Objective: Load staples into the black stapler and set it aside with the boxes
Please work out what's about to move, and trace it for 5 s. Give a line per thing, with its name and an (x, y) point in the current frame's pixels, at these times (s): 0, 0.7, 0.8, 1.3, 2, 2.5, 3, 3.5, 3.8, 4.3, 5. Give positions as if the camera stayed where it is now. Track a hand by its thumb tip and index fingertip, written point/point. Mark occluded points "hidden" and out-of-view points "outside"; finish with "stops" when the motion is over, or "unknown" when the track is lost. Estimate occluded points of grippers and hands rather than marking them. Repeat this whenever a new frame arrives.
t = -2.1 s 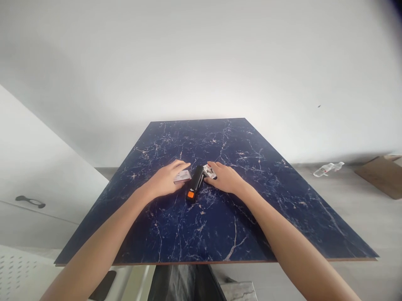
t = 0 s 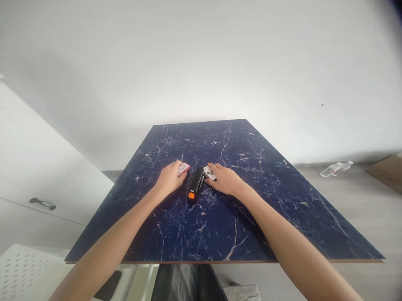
black stapler with orange button: (196, 184) (196, 184) (196, 184) (196, 184) (198, 185) (197, 184) (196, 185) (244, 169) (280, 160) stops
red and white staple box: (183, 168) (186, 187) (185, 190) (185, 191) (187, 189) (187, 188) (188, 192) (235, 176) (272, 167) (269, 169) (269, 169)
small white printed staple box: (209, 173) (209, 163) (204, 161) (184, 174) (189, 172) (189, 173) (189, 177) (234, 163) (268, 155) (261, 158) (261, 158)
left hand: (187, 174)/(186, 169) (186, 202)/(195, 180) (186, 204)/(193, 184) (178, 202)/(185, 165) (187, 204)/(191, 171) (187, 204)/(191, 170) (190, 208)/(195, 174) (237, 190)/(240, 157) (278, 179)/(272, 151) (267, 179)/(259, 147) (197, 178)/(198, 171)
right hand: (207, 179)/(208, 164) (206, 168)/(211, 155) (201, 166)/(204, 152) (188, 167)/(192, 157) (194, 176)/(198, 169) (194, 176)/(200, 174) (192, 174)/(200, 180) (241, 168)/(245, 170) (276, 158)/(277, 160) (288, 135)/(285, 136) (198, 182)/(194, 179)

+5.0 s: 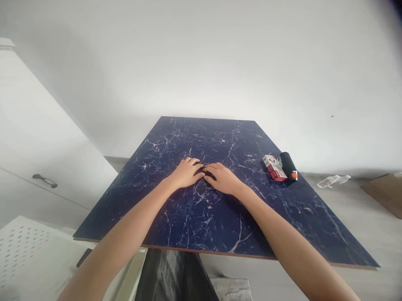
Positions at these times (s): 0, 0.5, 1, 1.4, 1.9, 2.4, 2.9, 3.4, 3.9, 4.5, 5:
black stapler with orange button: (288, 166) (288, 166) (288, 166) (288, 166) (288, 166) (288, 166) (288, 166) (288, 166) (284, 161) (227, 160) (172, 159)
red and white staple box: (277, 173) (277, 173) (277, 173) (277, 173) (277, 173) (277, 173) (277, 173) (277, 173) (275, 171) (219, 171) (162, 164)
small white printed staple box: (269, 161) (269, 161) (269, 161) (269, 161) (269, 161) (269, 161) (269, 161) (269, 161) (269, 160) (215, 158) (166, 153)
left hand: (205, 173)/(205, 166) (204, 174)/(205, 166) (205, 174)/(206, 167) (206, 174)/(206, 167) (206, 173)/(206, 168) (205, 174)/(206, 168) (206, 173)/(207, 167) (206, 174)/(206, 167) (215, 179)/(220, 167) (215, 184)/(213, 161) (165, 171)/(171, 150)
right hand: (206, 177)/(202, 174) (205, 175)/(200, 175) (205, 176)/(201, 176) (205, 176)/(201, 176) (206, 175)/(202, 176) (209, 174)/(202, 175) (209, 174)/(202, 175) (211, 172)/(205, 172) (279, 162)/(286, 157) (224, 161)/(227, 150) (170, 154)/(176, 147)

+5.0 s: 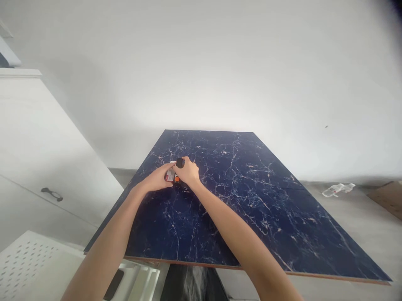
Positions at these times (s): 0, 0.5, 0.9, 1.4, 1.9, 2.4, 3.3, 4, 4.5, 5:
black stapler with orange button: (179, 171) (174, 170) (175, 168) (175, 168) (175, 168) (175, 168) (175, 168) (183, 167) (187, 164) (186, 164)
left hand: (172, 183)/(177, 162) (169, 176)/(174, 161) (175, 178)/(176, 163) (176, 179)/(179, 165) (176, 179)/(179, 165) (176, 178)/(179, 164) (176, 179)/(179, 163) (177, 176)/(182, 162) (179, 173)/(190, 169) (178, 173)/(189, 168)
right hand: (176, 166)/(182, 159) (186, 161)/(182, 163) (182, 160)/(177, 159) (183, 158)/(177, 159) (183, 158)/(178, 159) (183, 158)/(177, 160) (183, 158)/(177, 162) (192, 155)/(186, 156) (200, 155)/(192, 155) (200, 155)/(192, 155)

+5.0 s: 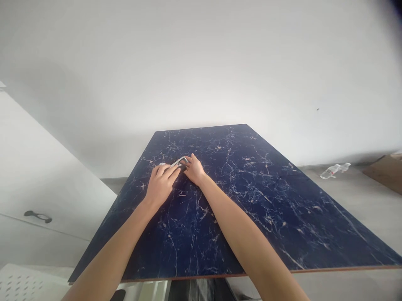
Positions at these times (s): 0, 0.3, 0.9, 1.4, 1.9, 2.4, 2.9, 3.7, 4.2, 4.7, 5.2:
black stapler with orange button: (178, 166) (178, 165) (178, 164) (179, 166) (175, 174) (168, 171) (168, 171) (168, 171) (168, 171) (168, 170) (167, 168)
silver strip of staples: hidden hidden hidden hidden hidden (183, 165) hidden hidden hidden (175, 179) (175, 179)
left hand: (169, 177)/(181, 170) (169, 177)/(181, 170) (169, 177)/(182, 169) (170, 175)/(180, 166) (174, 178)/(175, 165) (156, 172)/(157, 165) (153, 179)/(150, 167) (147, 175)/(148, 172) (154, 176)/(153, 173) (162, 180)/(164, 167) (162, 177)/(160, 167)
right hand: (192, 155)/(184, 156) (192, 155)/(184, 156) (192, 154)/(184, 156) (188, 155)/(181, 158) (178, 161)/(175, 169) (187, 167)/(185, 157) (181, 172)/(176, 170) (180, 173)/(176, 171) (176, 174)/(176, 171) (185, 176)/(182, 172) (183, 183)/(179, 177)

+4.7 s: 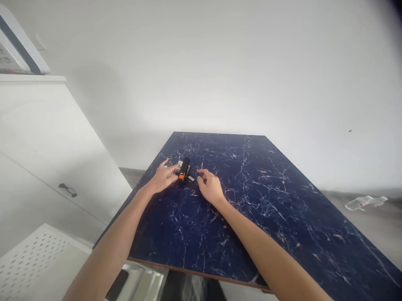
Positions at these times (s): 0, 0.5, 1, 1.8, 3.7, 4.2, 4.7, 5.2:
left hand: (178, 177)/(181, 165) (178, 174)/(177, 164) (175, 171)/(174, 165) (176, 171)/(172, 160) (179, 165)/(178, 161) (181, 172)/(180, 166) (181, 171)/(179, 165) (180, 166)/(179, 161)
right hand: (201, 176)/(197, 172) (197, 183)/(194, 177) (190, 187)/(191, 177) (198, 183)/(199, 172) (210, 169)/(209, 178) (205, 177)/(202, 180) (195, 185)/(193, 182) (207, 178)/(205, 172)

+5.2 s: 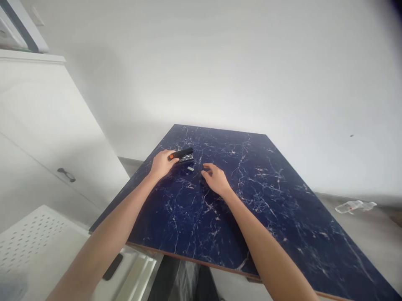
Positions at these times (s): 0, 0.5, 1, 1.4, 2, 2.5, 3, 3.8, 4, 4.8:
black stapler with orange button: (182, 155) (184, 159) (194, 166) (212, 178) stops
small white printed staple box: (178, 154) (178, 154) (193, 162) (207, 170) stops
silver strip of staples: (190, 168) (190, 168) (190, 168) (190, 168) (190, 168) (190, 168) (236, 176) (232, 181) hidden hidden
left hand: (177, 159)/(176, 154) (181, 162)/(176, 152) (192, 174)/(194, 165) (205, 184)/(207, 170) (202, 180)/(200, 174) (202, 179)/(200, 175) (200, 178)/(200, 174) (200, 177)/(201, 173) stops
right hand: (204, 173)/(202, 166) (203, 180)/(200, 173) (208, 175)/(205, 170) (221, 186)/(221, 183) (224, 182)/(222, 179) (227, 183)/(224, 185) (236, 180)/(232, 179) (233, 183)/(228, 185) (245, 180)/(243, 182) (231, 192)/(231, 186)

